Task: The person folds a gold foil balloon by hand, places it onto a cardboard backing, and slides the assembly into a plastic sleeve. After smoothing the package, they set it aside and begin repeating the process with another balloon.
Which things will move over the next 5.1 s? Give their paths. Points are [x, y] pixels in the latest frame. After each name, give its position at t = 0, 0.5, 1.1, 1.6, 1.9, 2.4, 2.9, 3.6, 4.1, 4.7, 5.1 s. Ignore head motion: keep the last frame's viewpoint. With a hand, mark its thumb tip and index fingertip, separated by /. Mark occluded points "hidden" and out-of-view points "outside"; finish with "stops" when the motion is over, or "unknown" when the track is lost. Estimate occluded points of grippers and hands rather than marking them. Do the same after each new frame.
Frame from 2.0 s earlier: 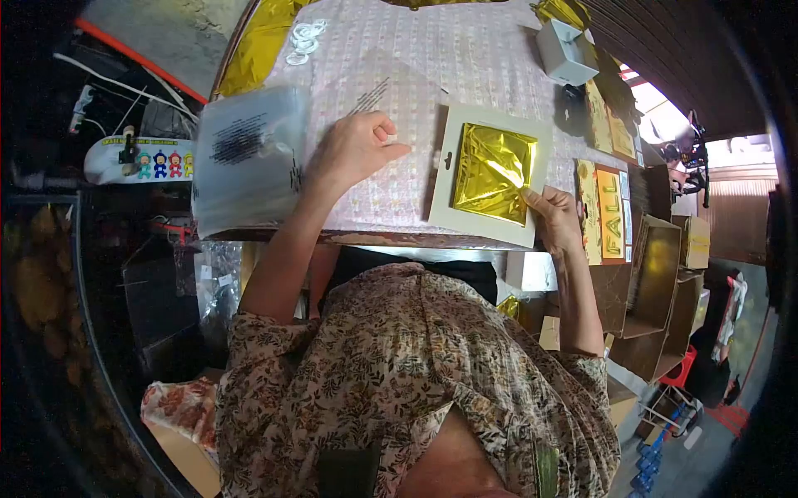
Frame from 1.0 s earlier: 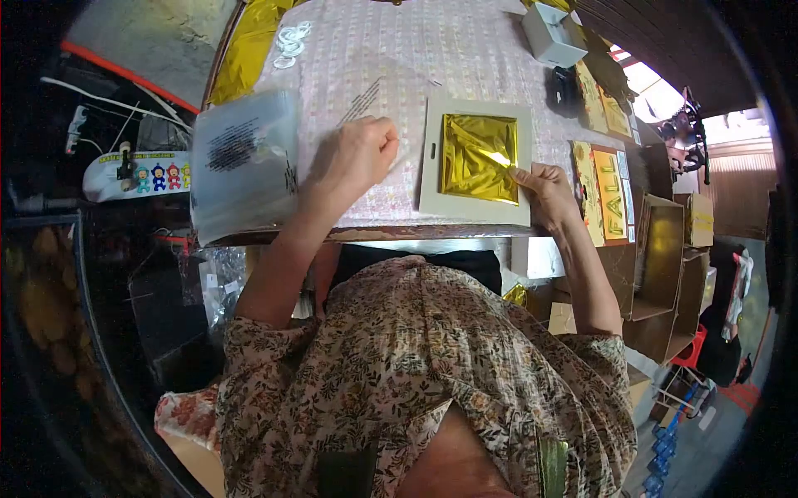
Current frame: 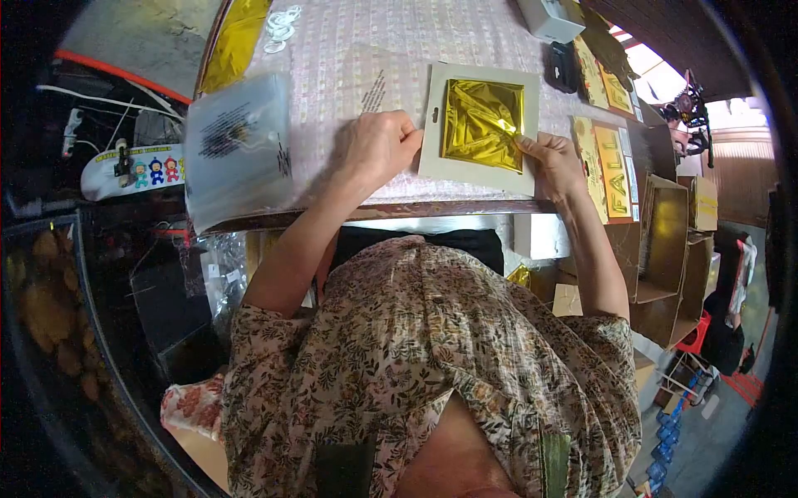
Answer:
gold foil balloon on cardboard backing: [481, 126] [473, 124] [455, 116] [419, 106] [442, 67] [419, 108] [415, 109] [394, 112] [448, 91] [420, 120] [426, 130]
clear plastic sleeve: [384, 96] [385, 95] [377, 93] [380, 94] [409, 56] [382, 101] [380, 109] [381, 111] [453, 87] [423, 117] [434, 125]
left hand: [418, 135]/[405, 137] [427, 133]/[415, 136] [413, 131]/[400, 135] [414, 124]/[401, 126] [374, 151]/[386, 163] [419, 101]/[432, 89] [435, 108]/[462, 94] [470, 122]/[489, 81] [314, 87]/[382, 86] [387, 154]/[396, 129] [400, 172]/[407, 143]
right hand: [516, 138]/[512, 140] [505, 135]/[505, 146] [486, 121]/[491, 137] [448, 118]/[451, 130] [483, 89]/[479, 93] [465, 137]/[454, 134] [463, 142]/[451, 132] [444, 135]/[432, 125] [497, 116]/[485, 115] [482, 138]/[493, 102] [480, 159]/[476, 146]

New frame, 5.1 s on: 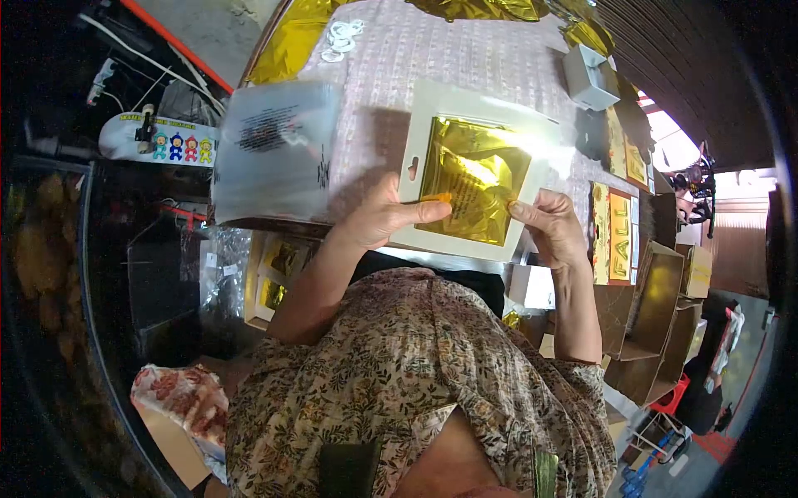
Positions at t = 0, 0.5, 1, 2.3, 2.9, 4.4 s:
gold foil balloon on cardboard backing: [473, 177] [459, 181] [427, 164] [432, 153] [406, 136] [494, 198]
clear plastic sleeve: [480, 174] [470, 177] [434, 172] [437, 159] [420, 140] [496, 187]
left hand: [444, 212]/[453, 185] [449, 215]/[456, 191] [401, 159]/[400, 129] [442, 140]/[448, 100] [440, 98]/[437, 90] [443, 174]/[451, 155]
right hand: [513, 213]/[512, 200] [494, 214]/[495, 192] [477, 215]/[467, 225] [498, 210]/[515, 175] [506, 227]/[512, 198] [538, 208]/[533, 198]

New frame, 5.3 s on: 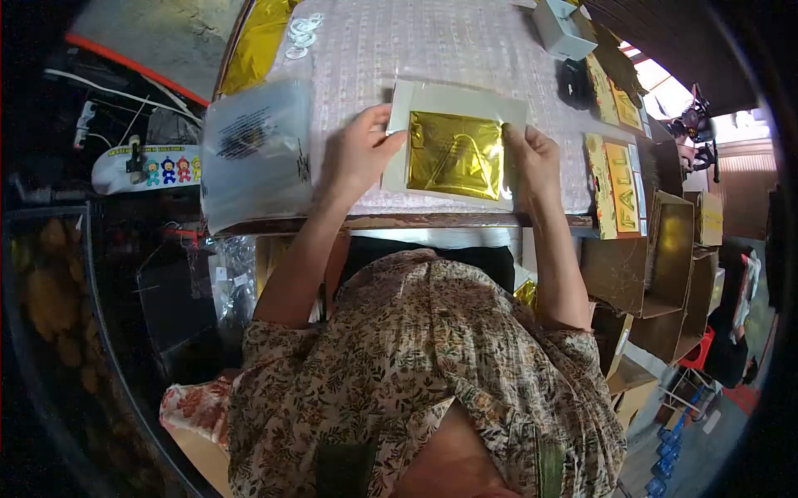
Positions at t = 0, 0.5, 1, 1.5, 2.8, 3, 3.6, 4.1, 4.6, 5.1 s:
left hand: [402, 131]/[397, 115] [394, 149]/[397, 135] [396, 151]/[404, 137] [404, 153]/[407, 136] [409, 158]/[410, 120] [408, 159]/[414, 120] [400, 115]/[392, 87] [403, 80]/[398, 80] [415, 72]/[425, 81] [419, 76]/[427, 76]
right hand: [508, 127]/[497, 129] [428, 159]/[438, 112] [422, 162]/[427, 117] [420, 163]/[414, 125] [417, 153]/[422, 110] [428, 153]/[443, 106] [510, 123]/[526, 95] [503, 100]/[503, 93] [504, 91]/[502, 88] [435, 79]/[425, 64]

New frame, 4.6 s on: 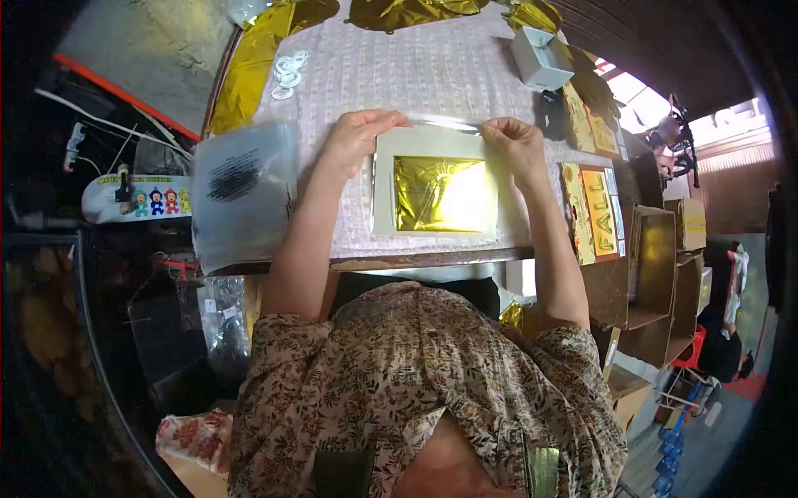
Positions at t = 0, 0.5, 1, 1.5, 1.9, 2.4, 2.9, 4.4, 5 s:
gold foil balloon on cardboard backing: [438, 190] [433, 189] [430, 185] [428, 178] [429, 181] [429, 183] [429, 183] [421, 185] [433, 187]
clear plastic sleeve: [438, 183] [430, 181] [429, 178] [427, 172] [429, 175] [430, 177] [428, 177] [421, 182] [433, 184]
left hand: [396, 116]/[406, 124] [400, 121]/[409, 119] [395, 119]/[404, 119] [385, 115]/[393, 112] [387, 114]/[386, 109] [386, 142]/[390, 130] [384, 128]/[387, 119] [364, 151]/[389, 136] [442, 134]/[415, 126]
right hand: [482, 130]/[481, 126] [416, 124]/[406, 109] [457, 81]/[458, 69] [695, 273]/[695, 258] [652, 227]/[657, 205] [479, 150]/[472, 131] [474, 134]/[466, 105] [413, 168]/[432, 127] [472, 161]/[491, 130]

